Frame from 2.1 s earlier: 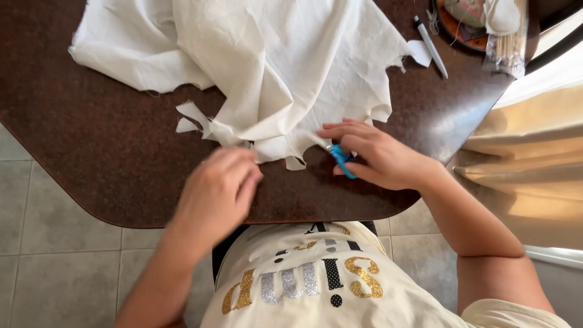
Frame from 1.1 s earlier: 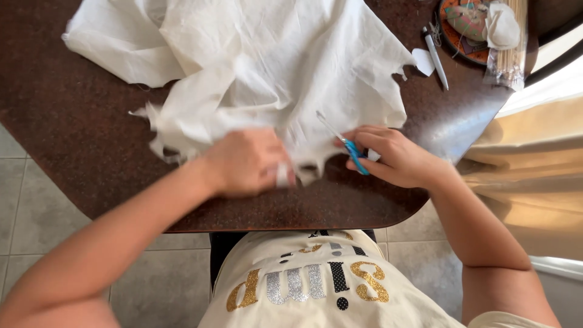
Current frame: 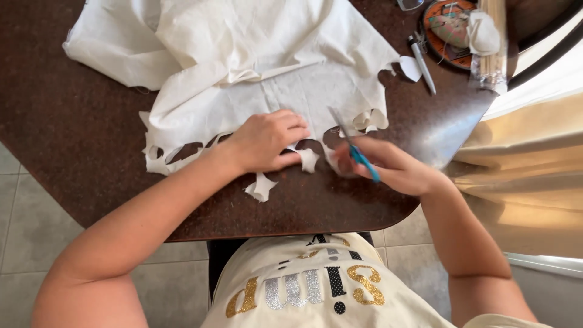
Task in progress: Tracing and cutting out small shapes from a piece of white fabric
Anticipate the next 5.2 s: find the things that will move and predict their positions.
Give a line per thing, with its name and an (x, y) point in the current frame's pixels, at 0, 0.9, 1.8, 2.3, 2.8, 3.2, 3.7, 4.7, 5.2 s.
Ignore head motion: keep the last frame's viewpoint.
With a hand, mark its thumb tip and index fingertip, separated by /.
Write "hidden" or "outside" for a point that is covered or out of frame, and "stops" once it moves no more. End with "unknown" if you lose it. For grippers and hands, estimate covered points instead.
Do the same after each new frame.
white fabric: (255, 73) (244, 58) (252, 69) (261, 83) (253, 88) stops
blue-handled scissors: (353, 149) (361, 124) (385, 130) (416, 116) (411, 117) stops
white and black pen: (423, 66) (423, 66) (423, 66) (423, 66) (467, 44) (437, 59) (270, 132) (268, 169) (275, 119)
petal-shaped paper template: (410, 68) (410, 68) (410, 68) (410, 68) (410, 68) (410, 61) (240, 151) (235, 157) (235, 159)
left hand: (301, 158)/(305, 139) (324, 132)/(353, 104) (315, 143)/(317, 102) (257, 150)/(261, 111) (232, 128)/(235, 108) (229, 133)/(233, 112) (219, 168)/(237, 121) (247, 212)/(243, 190) (234, 184)/(229, 169)
right hand: (350, 163)/(334, 161) (358, 141)/(343, 132) (383, 145)/(387, 137) (433, 129)/(446, 131) (440, 54)/(443, 55) (428, 55)/(429, 47) (244, 141)/(252, 130) (246, 163)/(251, 166) (253, 125)/(242, 127)

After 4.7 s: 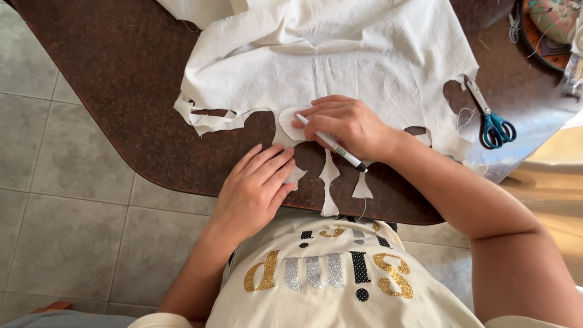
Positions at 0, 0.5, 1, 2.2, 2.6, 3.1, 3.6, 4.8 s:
white and black pen: (332, 143) (356, 88) (317, 96) (318, 100) (320, 100) (323, 99) (323, 102) (323, 90)
left hand: (297, 183)/(296, 160) (290, 152)/(285, 135) (308, 164)/(294, 143) (286, 184)/(293, 150) (270, 164)/(259, 147) (282, 153)/(265, 140) (282, 152)/(288, 131) (291, 164)/(295, 139)
right hand: (307, 132)/(310, 136) (326, 91)/(310, 92) (295, 114)/(296, 106) (293, 115)/(294, 114) (293, 117)/(295, 116) (299, 122)/(298, 121) (304, 126)/(300, 127) (301, 103)/(301, 97)

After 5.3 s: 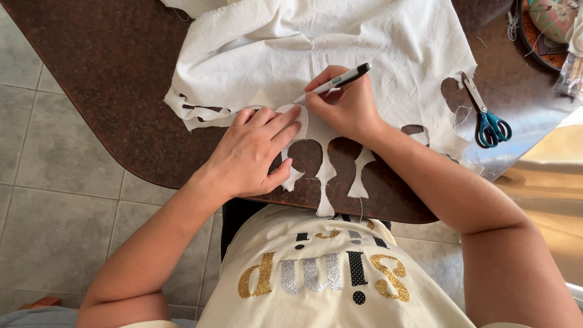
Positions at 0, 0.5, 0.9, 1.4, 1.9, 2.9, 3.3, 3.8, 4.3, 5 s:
white and black pen: (332, 83) (341, 84) (343, 84) (346, 96) (345, 101) (354, 133) (369, 116) (356, 126) (365, 137) (352, 85)
petal-shaped paper template: (293, 121) (293, 121) (293, 121) (293, 121) (293, 121) (293, 121) (293, 121) (326, 105) (330, 117) (323, 116)
left hand: (289, 161)/(299, 126) (289, 160)/(304, 123) (290, 159)/(303, 122) (290, 158)/(306, 121) (289, 159)/(307, 122) (288, 152)/(270, 105) (288, 161)/(259, 90) (287, 154)/(258, 89) (288, 154)/(261, 92) (374, 187)/(346, 133)
right hand: (308, 96)/(309, 91) (318, 96)/(318, 93) (318, 96)/(319, 94) (320, 107)/(322, 106) (320, 110)/(321, 110) (330, 121)/(311, 110) (355, 126)/(339, 107) (343, 143)/(328, 114) (351, 150)/(337, 131) (330, 99)/(322, 102)

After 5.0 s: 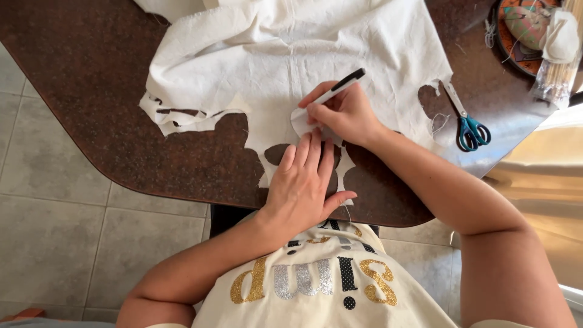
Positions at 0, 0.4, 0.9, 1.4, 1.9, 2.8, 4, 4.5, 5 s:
white and black pen: (332, 92) (330, 94) (329, 97) (331, 101) (334, 95) (333, 90) (355, 90) (356, 93) (362, 96)
left hand: (356, 192)/(328, 139) (356, 197)/(328, 144) (356, 198)/(327, 144) (354, 196)/(327, 144) (354, 197)/(327, 144) (353, 173)/(318, 136) (304, 137)/(302, 128) (307, 139)/(301, 130) (304, 137)/(310, 129)
right hand: (311, 106)/(302, 109) (310, 105)/(301, 109) (311, 110)/(301, 114) (318, 119)/(305, 124) (312, 114)/(303, 117) (315, 101)/(308, 97) (334, 103)/(329, 97) (337, 103)/(331, 97) (342, 106)/(335, 104)

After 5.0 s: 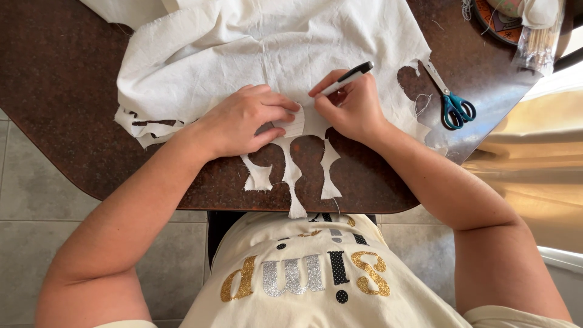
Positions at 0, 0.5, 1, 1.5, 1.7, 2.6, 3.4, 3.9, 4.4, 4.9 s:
white fabric: (264, 49) (264, 49) (264, 49) (264, 49) (264, 49) (257, 51) (247, 55) (257, 44) (257, 44) (248, 43)
white and black pen: (339, 84) (337, 94) (333, 106) (324, 114) (320, 116) (346, 89) (336, 88) (503, 32) (454, 25) (454, 25)
petal-shaped paper template: (290, 119) (290, 119) (290, 119) (289, 123) (289, 122) (303, 99) (306, 114) (450, 40) (454, 43) (454, 43)
left hand: (285, 132)/(291, 123) (287, 131)/(297, 126) (287, 130)/(293, 127) (280, 120)/(290, 129) (281, 120)/(287, 127) (256, 143)/(256, 61) (239, 144)/(246, 64) (246, 142)/(249, 62) (231, 109)/(225, 59) (239, 137)/(214, 134)
right hand: (321, 97)/(313, 95) (317, 104)/(312, 105) (314, 119)/(311, 123) (300, 128)/(294, 127) (298, 129)/(293, 128) (313, 87)/(312, 66) (310, 106)/(313, 83) (476, 34)/(488, 17) (453, 66)/(478, 74) (458, 115)/(470, 106)

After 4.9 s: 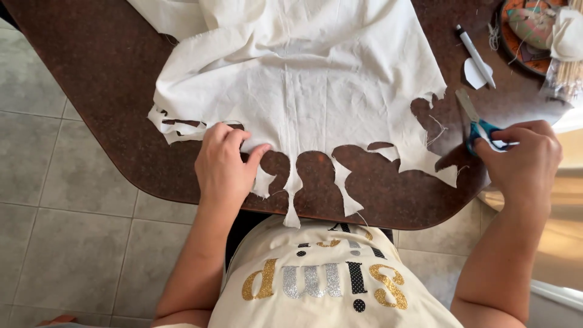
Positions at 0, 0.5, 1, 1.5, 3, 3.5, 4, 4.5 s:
white fabric: (287, 64) (296, 59) outside outside outside outside outside outside
blue-handled scissors: (476, 124) (392, 150) (484, 84) (356, 119) (366, 105) (365, 107) (372, 105) (380, 101)
left hand: (268, 146)/(247, 141) (254, 110)/(264, 96) (349, 60)/(351, 11) (331, 31)/outside (354, 64)/outside (352, 61)/outside (357, 71)/(353, 1) (360, 79)/(362, 8)
right hand: (482, 141)/(494, 133) (376, 160)/(376, 153) (417, 116)/(388, 61) (347, 137)/(335, 150) (353, 131)/(340, 145) (353, 133)/(343, 148) (357, 134)/(345, 148) (363, 132)/(350, 146)

